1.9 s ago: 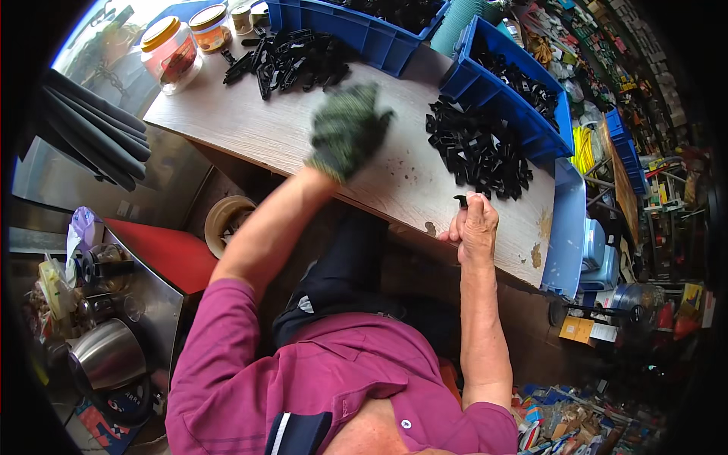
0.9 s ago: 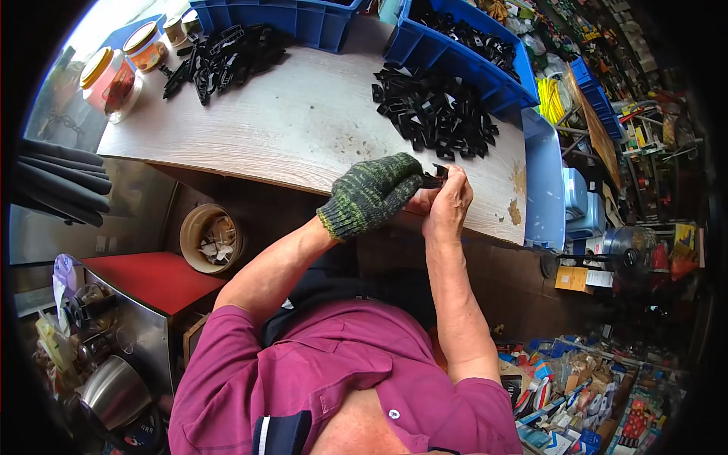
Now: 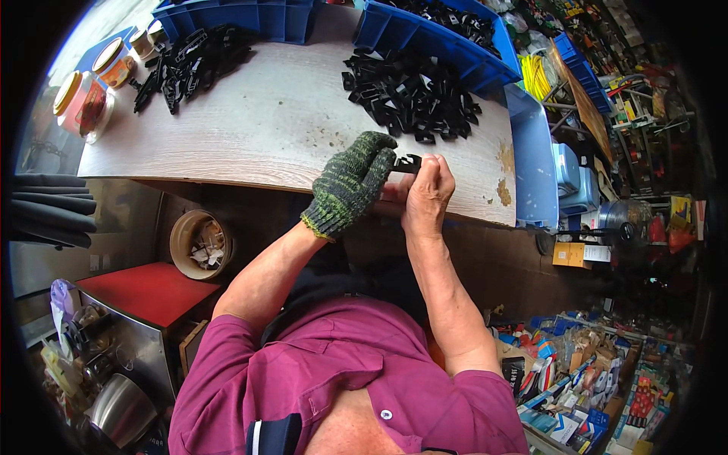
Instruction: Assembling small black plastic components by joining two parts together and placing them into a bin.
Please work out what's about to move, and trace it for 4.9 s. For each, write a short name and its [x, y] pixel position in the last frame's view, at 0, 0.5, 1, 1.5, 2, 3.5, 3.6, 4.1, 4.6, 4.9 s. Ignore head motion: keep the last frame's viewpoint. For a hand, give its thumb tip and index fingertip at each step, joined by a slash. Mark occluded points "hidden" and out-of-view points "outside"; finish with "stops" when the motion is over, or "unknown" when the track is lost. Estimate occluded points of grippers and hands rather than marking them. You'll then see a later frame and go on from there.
small black plastic cap: [415, 163] [421, 163] [427, 163] [422, 166] [420, 168] [515, 155] [527, 154] hidden hidden hidden
long black plastic clip body: [402, 165] [406, 161] [410, 158] [406, 157] [408, 163] [507, 142] hidden hidden hidden hidden
small black plastic cap: hidden hidden hidden hidden hidden hidden hidden [436, 136] [430, 151] [414, 151]
left hand: [390, 156]/[391, 146] [411, 163]/[411, 145] [396, 156]/[402, 149] [389, 148]/[400, 150] [397, 158]/[401, 157] [390, 153]/[398, 142] [396, 158]/[403, 148] [395, 162]/[404, 150] [419, 161]/[410, 135] [417, 162]/[410, 145]
right hand: [428, 154]/[419, 171] [433, 160]/[424, 173] [407, 171]/[415, 152] [403, 170]/[411, 152] [437, 164]/[416, 178] [503, 160]/[480, 171] [514, 155]/[503, 154] [418, 140]/[429, 128] [433, 138]/[430, 144] [424, 141]/[416, 149]

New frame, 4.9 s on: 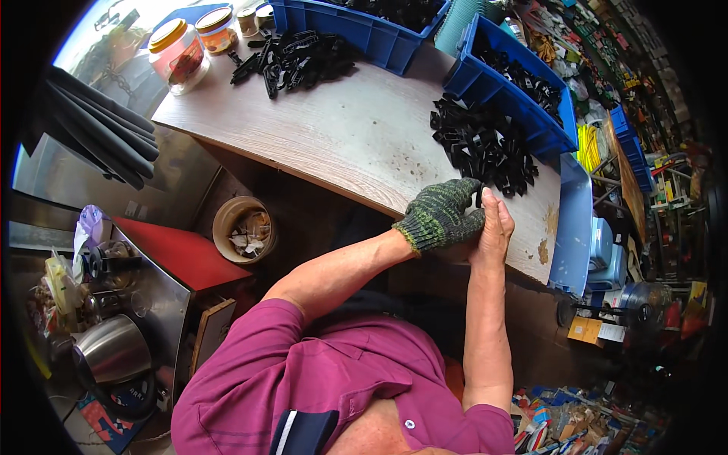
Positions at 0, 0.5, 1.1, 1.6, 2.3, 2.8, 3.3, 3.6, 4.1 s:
long black plastic clip body: hidden hidden [371, 84] [439, 168] [470, 204] hidden hidden hidden hidden
long black plastic clip body: hidden hidden [348, 75] [348, 75] [348, 75] [348, 75] [369, 84] [386, 98] [397, 119]
left hand: [480, 208]/[476, 191] [447, 186]/[447, 159] [364, 92]/[375, 82] [430, 173]/[433, 162] [448, 212]/[466, 194] [474, 216]/[476, 202] [370, 82]/[355, 74] [383, 113]/[382, 103] [397, 123]/[393, 108]
right hand: [490, 190]/[481, 196] [480, 188]/[467, 203] [488, 190]/[477, 213] [496, 200]/[481, 206] [495, 202]/[483, 212] [497, 205]/[488, 219] [580, 224]/[570, 230] [519, 193]/[518, 204] [513, 195]/[512, 200]

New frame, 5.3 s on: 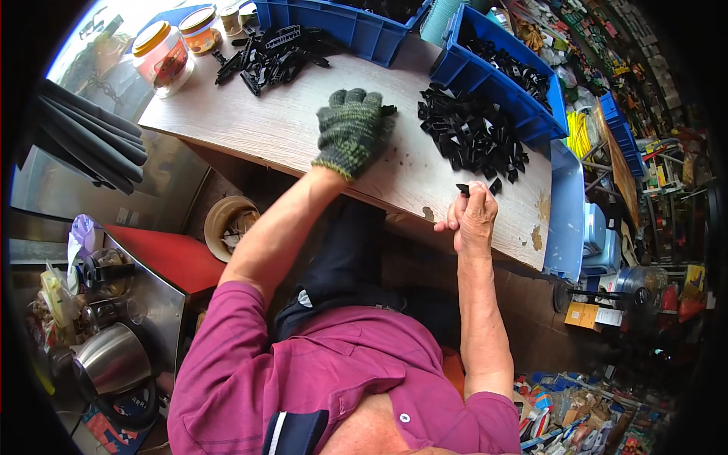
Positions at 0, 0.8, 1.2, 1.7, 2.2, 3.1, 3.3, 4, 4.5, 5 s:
long black plastic clip body: [386, 110] [458, 192] hidden hidden hidden [455, 196] [460, 195] hidden hidden hidden
small black plastic cap: [495, 185] [495, 185] [495, 185] [495, 185] [495, 185] [495, 185] [495, 185] [495, 185] [491, 187] [466, 190]
left hand: [390, 121]/[380, 108] [446, 194]/[449, 179] [463, 197]/[465, 178] [466, 194]/[466, 180] [461, 186]/[462, 174] [331, 77]/[339, 66] [353, 98]/[364, 91] [362, 123]/[385, 103] [454, 197]/[452, 174] [456, 199]/[458, 187]
right hand: [473, 182]/[463, 194] [480, 185]/[468, 198] [485, 192]/[474, 199] [486, 193]/[474, 204] [484, 193]/[470, 202] [482, 189]/[471, 198] [487, 187]/[473, 202] [511, 178]/[509, 190] [495, 178]/[490, 190] [473, 178]/[460, 188]

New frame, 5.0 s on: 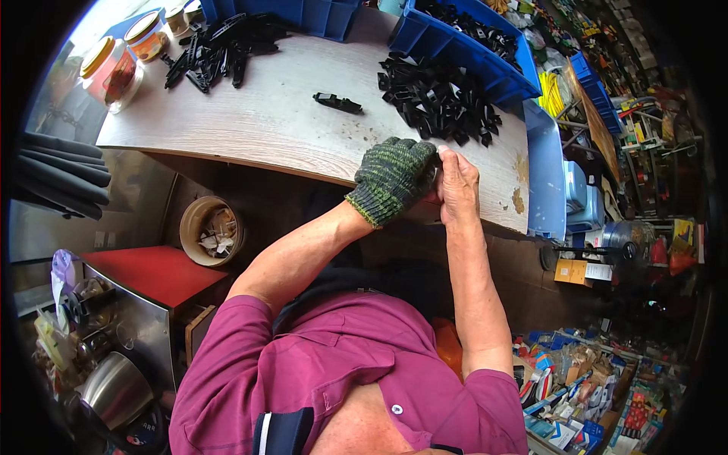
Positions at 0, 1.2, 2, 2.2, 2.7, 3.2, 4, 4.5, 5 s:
small black plastic cap: [438, 159] [449, 165] [528, 164] [543, 165] hidden hidden hidden hidden hidden
long black plastic clip body: [338, 104] [437, 166] [526, 159] [535, 166] hidden hidden hidden hidden hidden
small black plastic cap: hidden hidden hidden hidden [463, 138] [464, 141] [457, 146] [454, 144] [452, 150]
long black plastic clip body: [239, 71] [239, 71] [239, 71] [239, 71] [239, 71] [239, 71] [239, 71] [239, 71] [262, 75]
left hand: [428, 170]/[428, 156] [419, 160]/[421, 150] [419, 176]/[421, 155] [422, 181]/[423, 159] [424, 190]/[428, 165] [446, 161]/[439, 138] [457, 158]/[448, 145] [451, 153]/[445, 139] [265, 78]/[250, 60]
right hand: [444, 145]/[432, 158] [460, 161]/[448, 169] [539, 160]/[529, 164] [483, 140]/[486, 146] [452, 138]/[462, 136] [470, 138]/[465, 144] [462, 137]/[455, 142] [460, 135]/[452, 143] [465, 139]/[456, 167]

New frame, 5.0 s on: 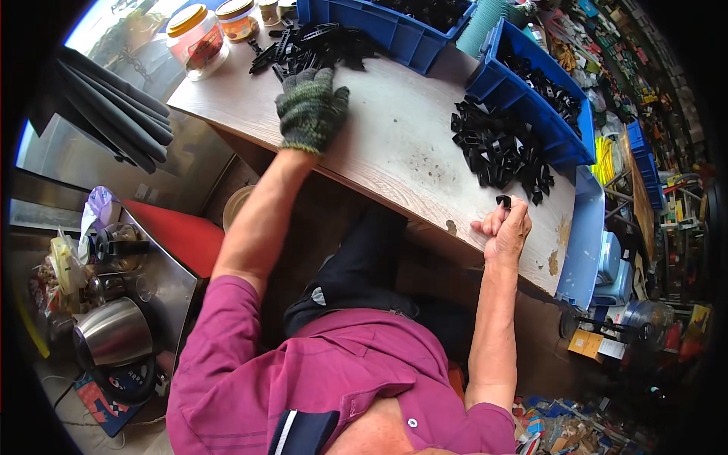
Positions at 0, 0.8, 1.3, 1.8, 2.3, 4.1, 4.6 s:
small black plastic cap: [504, 201] [510, 206] [503, 211] [547, 227] [581, 242] hidden hidden
long black plastic clip body: [345, 88] [383, 108] [491, 216] [540, 224] [580, 231] hidden hidden
small black plastic cap: hidden [500, 201] [500, 201] [500, 201] [500, 201] [485, 202] [487, 201]
left hand: [347, 92]/[336, 70] [381, 116]/[372, 110] [479, 212]/[481, 199] [494, 208]/[495, 188] [483, 211]/[487, 191] [363, 96]/[348, 76] [334, 111]/[328, 105]
right hand: [518, 194]/[504, 218] [521, 201]/[504, 219] [519, 208]/[500, 204] [514, 209]/[501, 216] [552, 210]/[548, 218] [496, 194]/[484, 210] [499, 193]/[485, 208]

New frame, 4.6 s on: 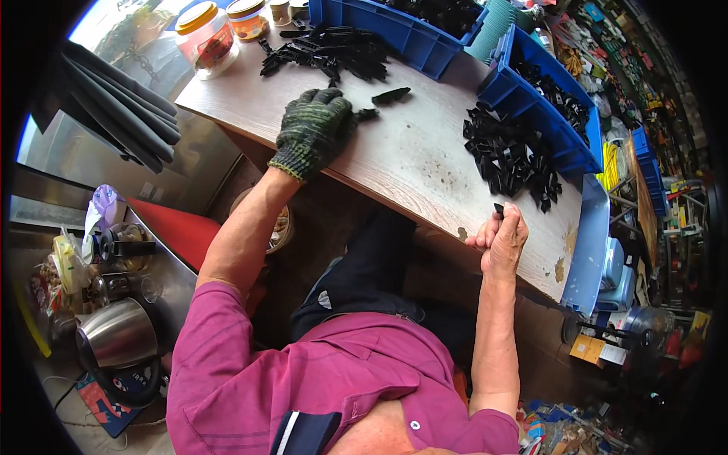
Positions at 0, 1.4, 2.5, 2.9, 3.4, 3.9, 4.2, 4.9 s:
small black plastic cap: [499, 209] hidden hidden [580, 250] hidden hidden hidden hidden
long black plastic clip body: [364, 115] hidden hidden [571, 243] hidden hidden hidden hidden
long black plastic clip body: [390, 96] [390, 96] [390, 96] [390, 96] [403, 99] [417, 103] [449, 139] [451, 143]
small black plastic cap: hidden hidden hidden hidden [535, 202] [537, 210] [518, 213] [490, 202]
left hand: [349, 115]/[343, 109] [496, 220]/[501, 200] [500, 219]/[506, 204] [504, 231]/[509, 212] [402, 106]/[399, 90] [415, 107]/[405, 100] [454, 171]/[457, 148] [487, 190]/[486, 184]
right hand: [510, 202]/[496, 216] [514, 212]/[502, 223] [517, 215]/[506, 231] [597, 245]/[588, 248] [531, 200]/[534, 202] [538, 204]/[537, 210] [524, 211]/[522, 216] [495, 202]/[485, 204]

